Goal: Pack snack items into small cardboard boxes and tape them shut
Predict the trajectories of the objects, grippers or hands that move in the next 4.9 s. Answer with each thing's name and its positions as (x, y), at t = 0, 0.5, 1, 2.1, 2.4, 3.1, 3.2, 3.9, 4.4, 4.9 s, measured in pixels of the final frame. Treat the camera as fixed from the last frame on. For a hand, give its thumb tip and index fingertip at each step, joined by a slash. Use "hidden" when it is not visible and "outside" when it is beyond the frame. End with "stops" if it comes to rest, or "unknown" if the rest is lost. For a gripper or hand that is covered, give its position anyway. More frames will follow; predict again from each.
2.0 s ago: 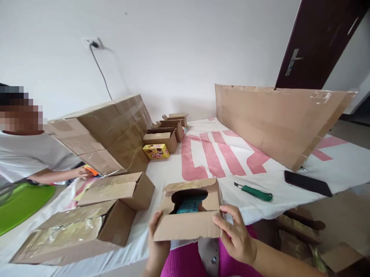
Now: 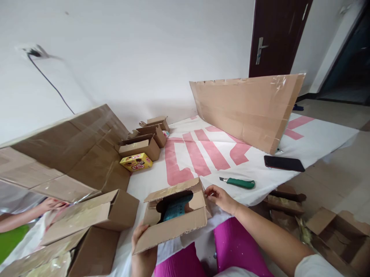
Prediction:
small cardboard box with notched flaps: (174, 212) (174, 212) (175, 213) (183, 216) (183, 214) (185, 210) stops
left hand: (157, 234)/(147, 227) (156, 234)/(147, 227) (158, 232)/(149, 226) (157, 246)/(157, 236) (138, 235)/(134, 221) (164, 210)/(169, 200) stops
right hand: (206, 199)/(206, 193) (213, 193)/(214, 192) unknown

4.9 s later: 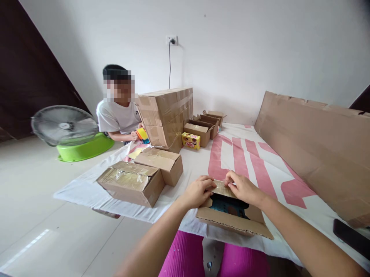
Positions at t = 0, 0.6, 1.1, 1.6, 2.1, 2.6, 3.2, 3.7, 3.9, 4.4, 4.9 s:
small cardboard box with notched flaps: (230, 209) (229, 209) (229, 208) (230, 207) (230, 208) (228, 207) (230, 203) (233, 204) (231, 203) stops
left hand: (210, 193)/(217, 188) (209, 193)/(216, 188) (211, 193)/(217, 189) (210, 192)/(216, 189) (211, 193)/(217, 190) (209, 193)/(216, 189) (211, 172)/(212, 167) (227, 200)/(223, 199) (221, 205)/(215, 200) (211, 202)/(207, 194) (192, 204)/(196, 188)
right hand: (232, 184)/(227, 183) (230, 186)/(228, 188) (238, 191)/(237, 193) (252, 187)/(249, 178) (238, 188)/(235, 190) (254, 179)/(250, 175) (279, 193)/(272, 193) (264, 201)/(265, 204) (244, 207)/(240, 204) (261, 201)/(260, 197) (286, 209)/(285, 209)

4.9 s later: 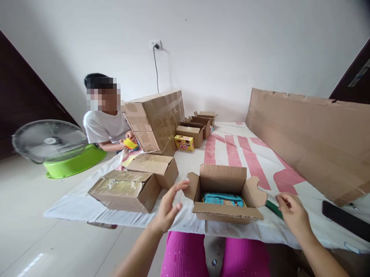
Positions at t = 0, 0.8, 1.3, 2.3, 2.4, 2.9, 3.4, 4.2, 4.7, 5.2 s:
strip of clear tape: hidden (221, 196) (221, 196) (220, 194) (223, 193) (229, 193) (239, 193) (265, 195) (264, 218) (267, 219)
left hand: (186, 203)/(190, 187) (201, 192)/(197, 196) (202, 193)/(198, 196) (202, 195)/(198, 198) (202, 195)/(198, 198) (203, 195)/(199, 200) (203, 196)/(199, 200) (202, 196)/(199, 200) (206, 225)/(202, 222) (205, 217)/(209, 208)
right hand: (276, 196)/(276, 197) (260, 206)/(251, 201) (224, 207)/(222, 206) (229, 188)/(229, 191) (230, 188)/(230, 191) (239, 190)/(237, 192) (248, 189)/(251, 194) (280, 187)/(282, 189) (279, 233)/(268, 218) (275, 230)/(269, 222)

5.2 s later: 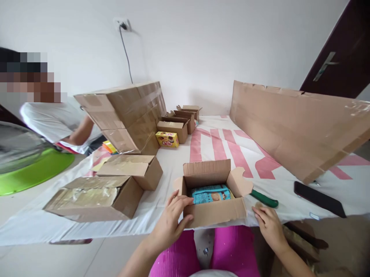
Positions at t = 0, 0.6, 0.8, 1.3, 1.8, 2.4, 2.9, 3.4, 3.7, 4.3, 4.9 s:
small cardboard box with notched flaps: (212, 194) (211, 192) (211, 192) (211, 192) (210, 192) (199, 165) (173, 134) stops
blue snack packet: (211, 195) (211, 195) (211, 195) (211, 195) (201, 196) (235, 146) (218, 203) (216, 205) (217, 145) (188, 170) (177, 160)
strip of clear tape: (250, 205) (256, 206) (255, 208) (258, 207) stops
left hand: (190, 214)/(194, 205) (190, 209)/(198, 204) (190, 210)/(197, 204) (190, 210)/(198, 205) (190, 211)/(193, 211) (180, 174)/(184, 174) (202, 179)/(204, 163) (204, 196)/(203, 194) (203, 135)/(200, 139) (176, 160)/(176, 160) (177, 164)/(176, 161)
right hand: (256, 213)/(252, 207) (263, 205)/(254, 199) (259, 208)/(258, 209) (263, 195)/(258, 189) (211, 196)/(209, 198) (246, 149)/(247, 152) (226, 194)/(229, 197) unknown

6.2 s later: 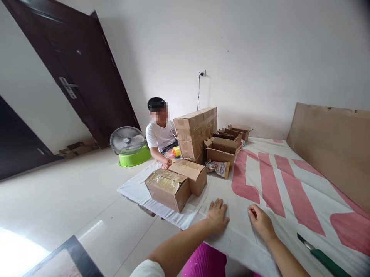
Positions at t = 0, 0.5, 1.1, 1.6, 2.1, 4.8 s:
small cardboard box with shiny tape: (168, 189) (168, 189) (217, 211) (240, 213) (241, 213) (247, 218)
left hand: (228, 218)/(227, 206) (163, 168)/(162, 166) (192, 197)/(194, 200) (213, 198)/(215, 200) (213, 199)/(214, 201) (214, 200)/(218, 202)
right hand: (249, 210)/(248, 210) (249, 211)/(248, 211) (247, 229)/(245, 219) outside outside unknown

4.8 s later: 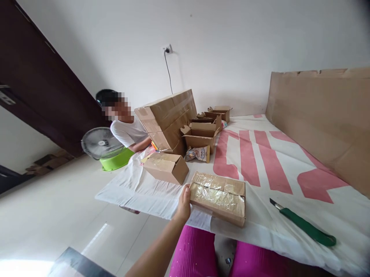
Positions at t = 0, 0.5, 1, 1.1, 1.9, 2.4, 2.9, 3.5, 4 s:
green utility knife: (304, 225) (304, 225) (293, 219) (287, 213) (200, 187) (252, 199) (281, 213) (278, 234) (278, 234)
left hand: (188, 187)/(195, 187) (188, 187)/(195, 188) (190, 185)/(193, 184) (190, 186)/(193, 183) (191, 185)/(193, 183) (190, 186)/(193, 183) (188, 188)/(194, 185) (197, 196)/(206, 191) (198, 199)/(206, 191)

